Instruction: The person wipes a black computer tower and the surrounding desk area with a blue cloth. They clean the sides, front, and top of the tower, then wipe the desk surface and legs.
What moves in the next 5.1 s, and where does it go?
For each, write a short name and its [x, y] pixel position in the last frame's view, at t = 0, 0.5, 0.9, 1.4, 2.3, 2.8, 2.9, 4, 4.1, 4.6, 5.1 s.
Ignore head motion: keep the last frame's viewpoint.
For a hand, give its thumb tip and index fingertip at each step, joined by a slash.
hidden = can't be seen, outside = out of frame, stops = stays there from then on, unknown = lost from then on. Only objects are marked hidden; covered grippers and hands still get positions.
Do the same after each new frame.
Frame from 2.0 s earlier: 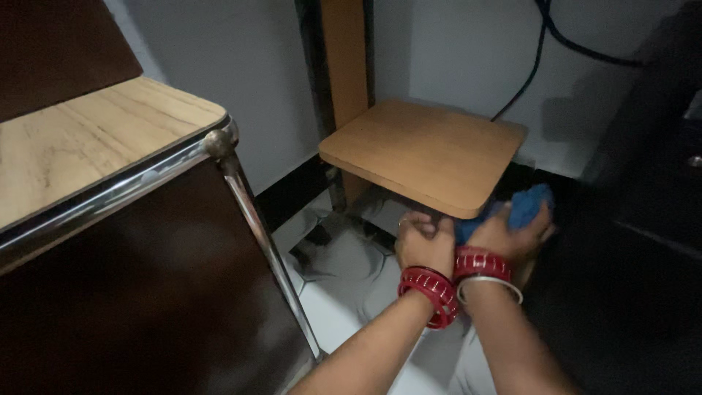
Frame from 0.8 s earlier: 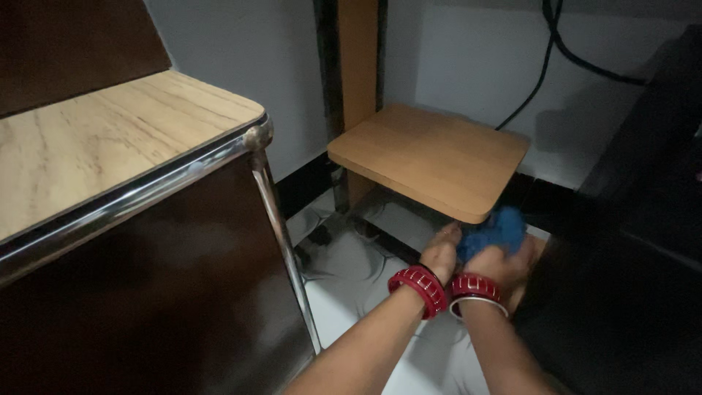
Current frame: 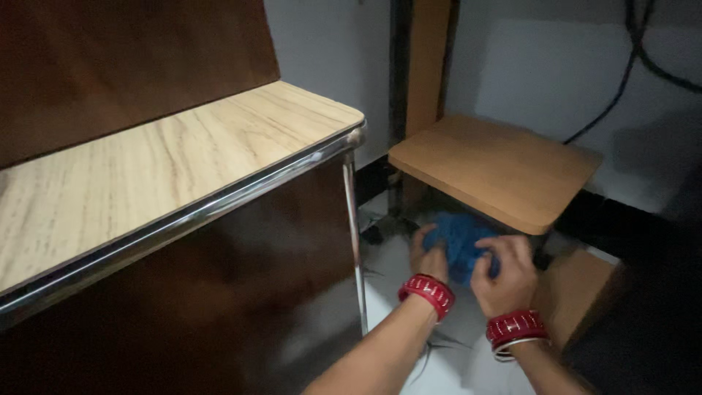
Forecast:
blue cloth: [461, 244] [453, 254] [461, 255] [449, 237] [450, 243] [385, 218] [387, 221] [387, 219] [388, 218] [403, 221] [476, 263]
left hand: [440, 246]/[435, 230] [489, 283]/[493, 261] [453, 265]/[459, 241] [440, 250]/[446, 251] [447, 266]/[438, 252] [403, 237]/[399, 234] [400, 233]/[393, 226] [407, 221]/[387, 206] [407, 225]/[387, 212] [416, 259]/[411, 244] [476, 275]/[474, 255]
right hand: [487, 253]/[483, 241] [482, 265]/[488, 258] [488, 287]/[503, 267] [499, 282]/[512, 282] [496, 287]/[507, 293] [482, 293]/[475, 262] [485, 294]/[478, 265] [476, 300]/[461, 253] [480, 302]/[464, 255] [477, 300]/[467, 254] [492, 286]/[490, 262]

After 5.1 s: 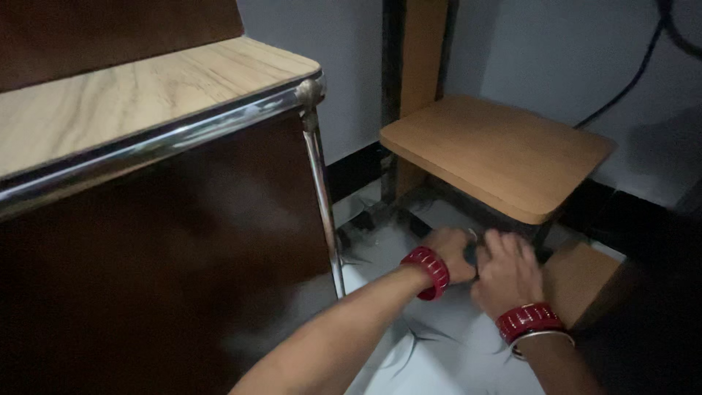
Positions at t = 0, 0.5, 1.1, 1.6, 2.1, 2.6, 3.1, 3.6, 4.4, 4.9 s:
blue cloth: [472, 253] [501, 166] [387, 152] [454, 194] [448, 186] [433, 184] [509, 236] [671, 144] [596, 160] [598, 153]
left hand: [471, 267]/[470, 245] [506, 217]/[506, 161] [404, 170]/[389, 156] [467, 196]/[468, 197] [420, 181]/[433, 182] [425, 179]/[436, 180] [482, 196]/[492, 195] [601, 122]/[597, 105] [539, 203]/[544, 181] [544, 198]/[546, 176]
right hand: [487, 279]/[486, 253] [547, 225]/[582, 187] [487, 205]/[493, 169] [489, 190]/[496, 166] [486, 188]/[495, 168] [482, 192]/[492, 171] [505, 187]/[501, 166] [666, 149]/outside [588, 172]/[597, 186] [597, 154]/[607, 162]

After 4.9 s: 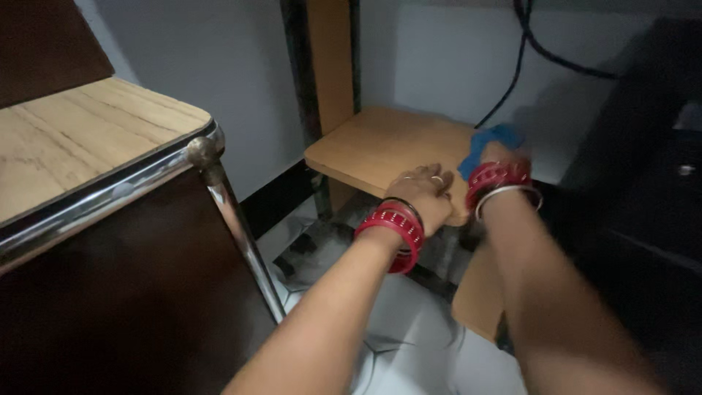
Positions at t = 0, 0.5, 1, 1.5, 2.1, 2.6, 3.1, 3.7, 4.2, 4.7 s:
blue cloth: [489, 145] [475, 183] [479, 152] [481, 136] [478, 152] [444, 158] [418, 166] [396, 147] [479, 139] [421, 116]
left hand: [449, 195]/[449, 173] [450, 191]/[448, 173] [454, 192]/[448, 173] [449, 208]/[444, 176] [449, 205]/[444, 176] [438, 160]/[434, 151] [418, 186]/[409, 157] [380, 157]/[382, 148] [463, 176]/[493, 163] [416, 138]/[417, 126]
right hand: [488, 146]/[498, 152] [475, 189]/[507, 182] [466, 175]/[480, 167] [474, 169]/[487, 162] [460, 169]/[470, 168] [443, 161]/[458, 154] [440, 180]/[462, 159] [447, 191]/[469, 168] [447, 188]/[475, 163] [443, 183]/[473, 160]

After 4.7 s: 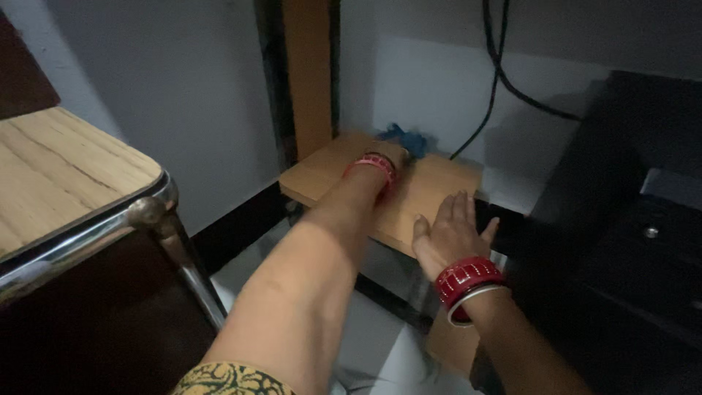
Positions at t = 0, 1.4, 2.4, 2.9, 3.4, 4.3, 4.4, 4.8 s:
blue cloth: [401, 142] [401, 171] [411, 147] [349, 156] [445, 147] [422, 158] [471, 154] [446, 153]
left hand: [396, 164]/[398, 152] [409, 205]/[425, 182] [389, 154]/[388, 149] [347, 204]/[335, 183] [417, 201]/[413, 187] [415, 189]/[421, 157] [427, 199]/[435, 172] [422, 167]/[423, 148]
right hand: [423, 220]/[454, 195] [424, 208]/[439, 185] [407, 177]/[412, 176] [389, 177]/[396, 174] [446, 135]/[444, 134] [455, 140]/[446, 148] [486, 141]/[475, 144] [467, 144]/[455, 146]

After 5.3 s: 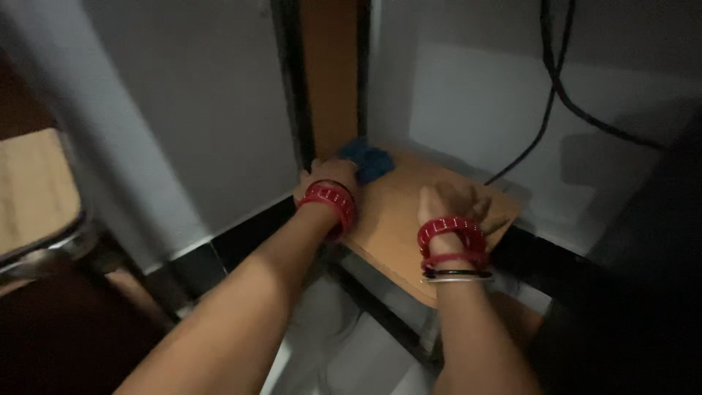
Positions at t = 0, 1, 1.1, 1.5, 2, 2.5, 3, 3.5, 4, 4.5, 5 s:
blue cloth: [364, 162] [340, 35] [333, 80] [346, 137] [358, 104] [344, 104] [337, 69] [344, 99] outside [351, 107] outside
left hand: [348, 197]/[345, 180] [353, 71]/[354, 55] [352, 127]/[354, 102] [351, 149]/[336, 127] [302, 77]/[288, 72] [283, 75]/[286, 70] [277, 76]/[292, 74] [262, 75]/[288, 77] [249, 70]/[289, 67] [275, 59]/[293, 65] outside
right hand: [436, 186]/[450, 194] [369, 186]/[377, 193] [365, 185]/[375, 183] [349, 142]/[362, 128] [350, 99]/[390, 81] [311, 133]/[336, 94] [326, 79]/[348, 32] [318, 138]/[330, 86] outside [302, 151]/[316, 97] outside

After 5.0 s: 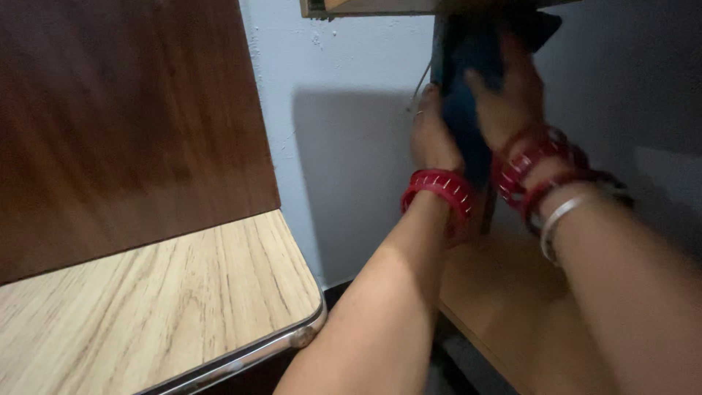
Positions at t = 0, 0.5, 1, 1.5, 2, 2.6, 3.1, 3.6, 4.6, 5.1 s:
blue cloth: [477, 82] [485, 165] [466, 197] [496, 68] [491, 182] [464, 150] [436, 111] [437, 201] [435, 201] [429, 155]
left hand: [426, 89]/[436, 91] [426, 105]/[428, 90] [416, 113]/[431, 96] [413, 109]/[434, 88] [419, 119]/[434, 103] [408, 121]/[436, 104] [393, 135]/[421, 125] [407, 171]/[416, 190] [402, 165]/[418, 180] [439, 153]/[406, 167]
right hand: [465, 78]/[493, 22] [443, 191]/[468, 157] [473, 159]/[507, 128] [478, 82]/[504, 54] [491, 174]/[493, 179] [461, 162]/[479, 137] [445, 145]/[436, 108] [443, 209]/[434, 184] [450, 228]/[437, 204] [448, 157]/[465, 147]

